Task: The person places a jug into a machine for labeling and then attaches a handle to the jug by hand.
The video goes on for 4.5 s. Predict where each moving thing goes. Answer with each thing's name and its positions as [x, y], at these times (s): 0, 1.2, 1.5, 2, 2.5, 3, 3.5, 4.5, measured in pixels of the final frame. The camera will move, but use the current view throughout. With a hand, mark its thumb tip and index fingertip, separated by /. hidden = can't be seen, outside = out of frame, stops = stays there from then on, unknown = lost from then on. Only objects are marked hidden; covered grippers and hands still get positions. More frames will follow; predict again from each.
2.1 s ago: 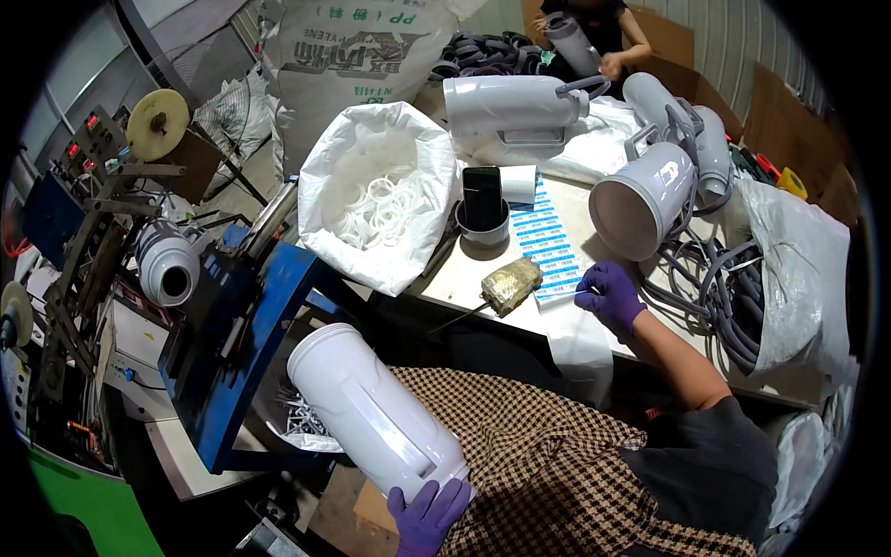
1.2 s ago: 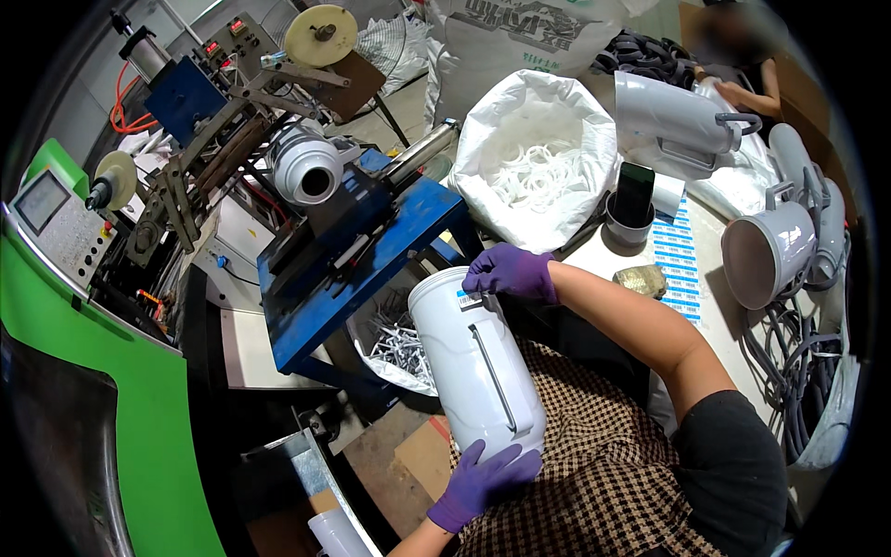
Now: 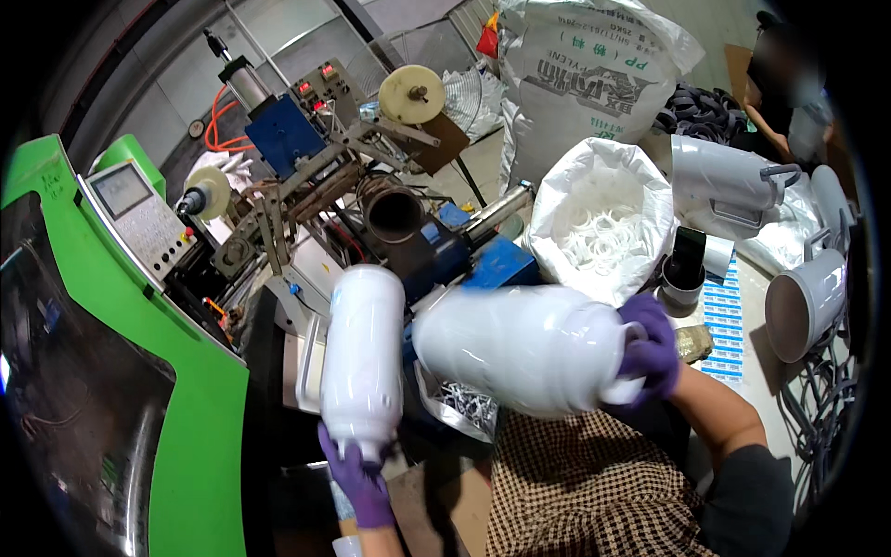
white plastic jug: [362, 362] [395, 233] stops
white plastic jug: [526, 351] [643, 407] [637, 406] [626, 403] [579, 397] [582, 417] [567, 421] [555, 424]
white plastic jug with gray handle: [805, 305] [805, 305] [805, 305] [831, 298] [830, 208] stops
gray curved handle: hidden hidden hidden [783, 365] [782, 366] [812, 224] [528, 243] [508, 197]
left hand: [352, 442]/[327, 419] [598, 375]/[620, 339] [587, 369]/[597, 317] [549, 373]/[548, 319] [483, 297]/[482, 297] [498, 306]/[533, 307] [474, 323]/[484, 347] [465, 360]/[497, 355]
right hand: [599, 398]/[617, 367] [643, 322]/[646, 316] [705, 324]/[723, 302] unknown

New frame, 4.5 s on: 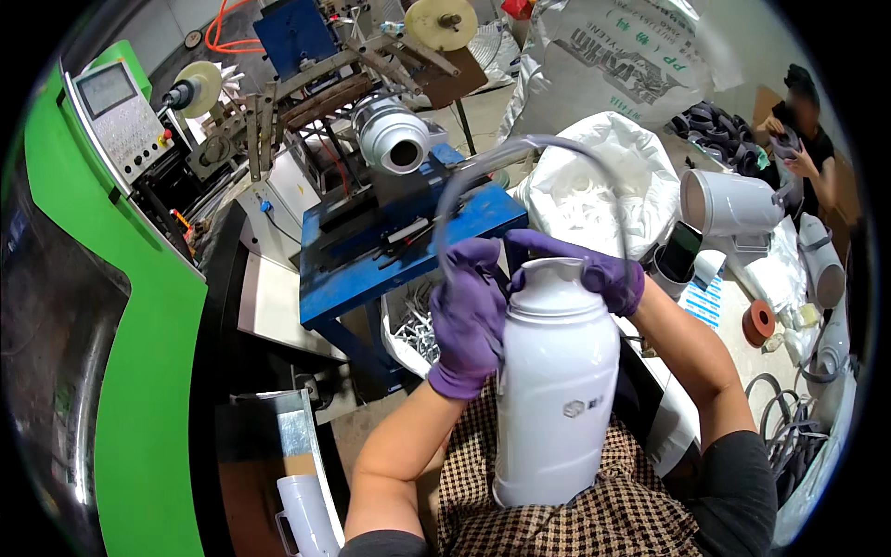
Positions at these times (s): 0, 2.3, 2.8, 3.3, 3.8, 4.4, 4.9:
white plastic jug: [554, 383] hidden hidden [750, 216] stops
white plastic jug: [308, 515] [315, 519] [296, 499] [306, 466] [438, 411] [457, 335] [388, 312]
left hand: [474, 297]/[504, 299] outside [299, 500]/[279, 503] [325, 455]/[302, 440] [500, 421]/[487, 398] [498, 371]/[490, 349] [395, 326]/[341, 300]

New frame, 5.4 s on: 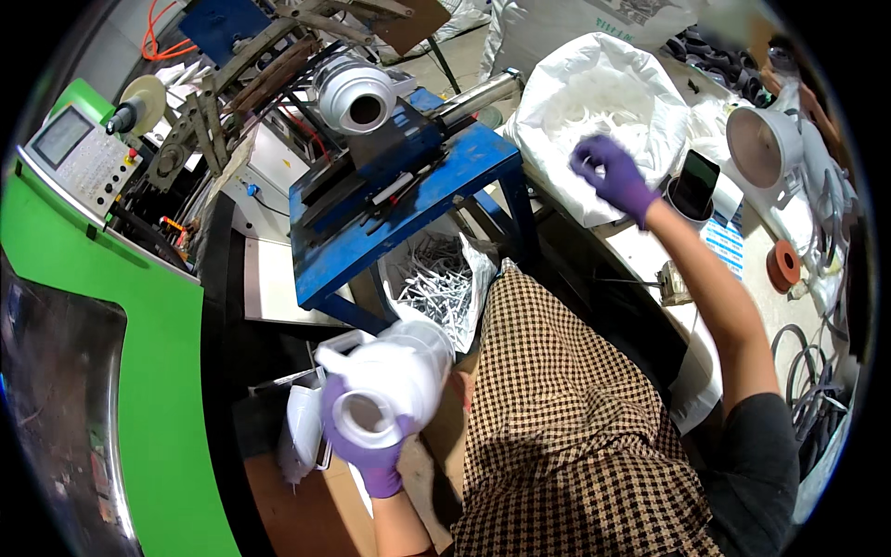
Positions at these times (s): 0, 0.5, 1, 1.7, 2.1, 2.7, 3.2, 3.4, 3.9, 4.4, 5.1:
white plastic jug: [354, 93] [354, 93] [354, 93] [354, 93] [354, 93] [354, 93] [354, 93] [354, 93] [354, 93] [535, 208] [576, 277]
white plastic jug: [390, 383] [449, 380] [456, 367] [448, 366] [449, 359] [494, 326] [508, 323] [503, 332] [432, 342] [317, 237] [344, 114]
white plastic ring: [592, 167] [521, 365] [465, 394] [498, 378] [510, 388] hidden hidden hidden hidden hidden hidden
small blue and white sticker: hidden hidden hidden hidden hidden [702, 313] [520, 240] [481, 251] [397, 274] [278, 148] hidden
left hand: [407, 407]/[338, 378] [468, 392]/[429, 366] [491, 387]/[458, 353] [508, 382]/[492, 350] [521, 390]/[504, 361] [524, 432]/[539, 435] [524, 441]/[545, 435] [518, 443]/[541, 435] [430, 432]/[399, 420] [310, 322]/[277, 303] [388, 118]/[394, 106]
right hand: [575, 169]/[572, 154] [533, 381]/[539, 371] [486, 412]/[463, 400] [506, 395]/[497, 391] [525, 416]/[506, 404] [701, 319]/[707, 311] [528, 241]/[534, 237] [492, 258]/[503, 244] [414, 202]/[405, 159] [609, 268]/[633, 244] [533, 209]/[543, 218]

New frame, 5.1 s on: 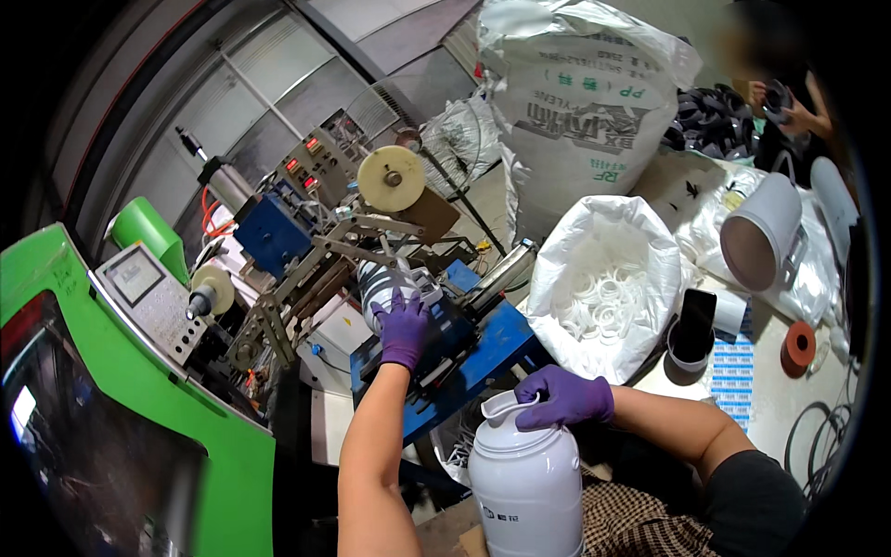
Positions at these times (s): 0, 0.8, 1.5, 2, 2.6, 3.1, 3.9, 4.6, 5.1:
white plastic jug: [526, 480] [478, 484] [513, 510] [526, 528] [526, 522] [518, 525] [534, 530] stops
gray curved handle: hidden [797, 421] [806, 396] [503, 351] [485, 376] [497, 400] [445, 418] [443, 450] [450, 418]
left hand: [423, 315]/[427, 302] [434, 414]/[450, 403] [475, 419]/[479, 405] [432, 453]/[484, 410] [477, 453]/[486, 438] [448, 462]/[466, 449] [464, 449]/[506, 429] [465, 460]/[495, 448] [476, 455]/[513, 436]
right hand: [516, 420]/[532, 417] [654, 386]/[659, 387] [808, 450]/[808, 450] [588, 383]/[565, 372] [571, 382]/[529, 392] [537, 402]/[512, 401] [511, 444]/[509, 444] [534, 472]/[528, 458] [528, 445]/[526, 446]

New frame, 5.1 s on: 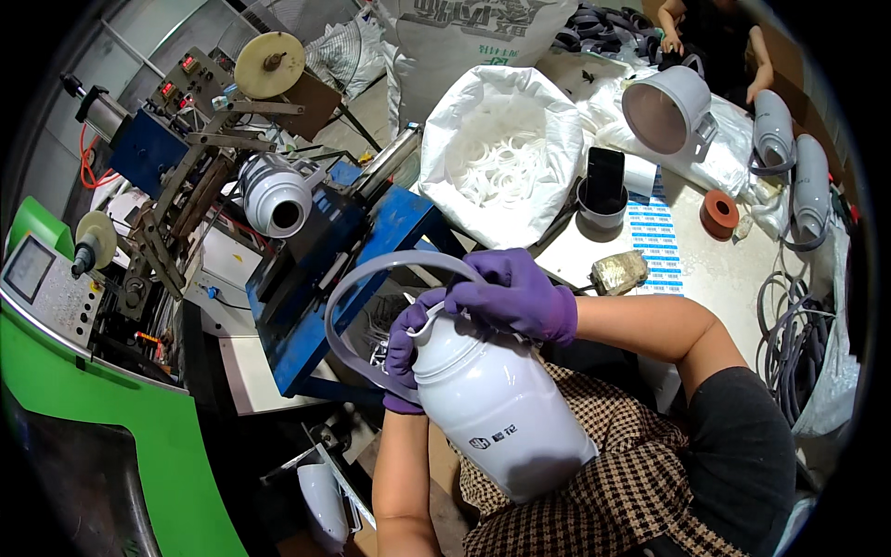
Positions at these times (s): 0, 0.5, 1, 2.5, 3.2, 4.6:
white plastic jug: [498, 404] [496, 406] [492, 409] hidden [680, 105] [680, 105]
white plastic jug: [323, 504] [323, 504] [323, 504] [324, 502] [316, 495] [413, 360]
gray curved handle: [355, 276] [357, 339] [371, 456] hidden hidden hidden
left hand: [397, 336]/[433, 307] [393, 344]/[424, 334] [390, 345]/[421, 338] [337, 535]/[336, 536] [374, 488]/[335, 480] [460, 385]/[428, 358]
right hand: [456, 300]/[454, 307] [480, 350]/[460, 334] [480, 396]/[475, 391] [663, 172]/[657, 151] [447, 467]/[416, 457] [461, 416]/[439, 393]

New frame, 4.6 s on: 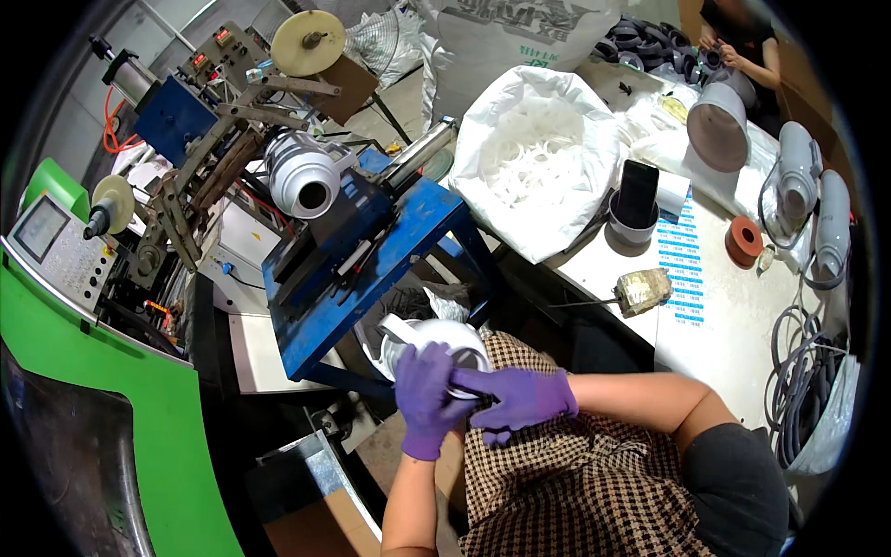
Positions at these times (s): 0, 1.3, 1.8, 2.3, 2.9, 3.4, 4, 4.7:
white plastic jug: [302, 175] [302, 175] [302, 175] [302, 175] [302, 175] [302, 175] [383, 240] [552, 370]
white plastic jug: [434, 355] [403, 422] [429, 408] [494, 374] [492, 372] [437, 401] [280, 354] [300, 166]
small blue and white sticker: hidden hidden hidden [673, 314] [520, 306] [458, 310] [241, 291] hidden
left hand: [477, 386]/[447, 354] [474, 435]/[441, 396] [484, 421]/[447, 380] [516, 494]/[532, 483] [497, 464]/[545, 466] [476, 505]/[453, 488] [297, 446]/[272, 426] [337, 199]/[344, 182]
right hand: [475, 417]/[455, 391] [469, 434]/[460, 428] [478, 432]/[474, 425] [681, 325]/[686, 310] [530, 298]/[526, 294] [461, 296]/[466, 270] [471, 286]/[473, 262] [561, 281]/[556, 266]

